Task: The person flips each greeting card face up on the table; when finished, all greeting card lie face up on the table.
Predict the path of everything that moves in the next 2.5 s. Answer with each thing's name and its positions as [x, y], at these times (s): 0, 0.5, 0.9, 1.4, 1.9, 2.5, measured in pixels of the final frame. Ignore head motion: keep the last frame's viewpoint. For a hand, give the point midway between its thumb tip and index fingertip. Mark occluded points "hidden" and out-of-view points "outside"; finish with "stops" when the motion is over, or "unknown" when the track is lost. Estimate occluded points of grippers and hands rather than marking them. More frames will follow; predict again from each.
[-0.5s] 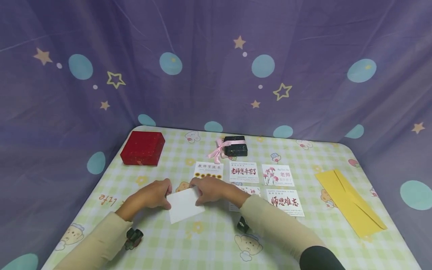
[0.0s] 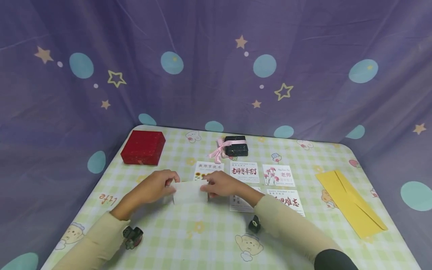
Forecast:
white greeting card with red calligraphy: [190, 192] [201, 182] [204, 180] [207, 191] [207, 198] [205, 199]
left hand: [171, 188] [180, 186] [186, 187] [188, 197] [188, 203] [187, 204]
right hand: [195, 188] [205, 179] [208, 181] [211, 190] [210, 196] [210, 202]

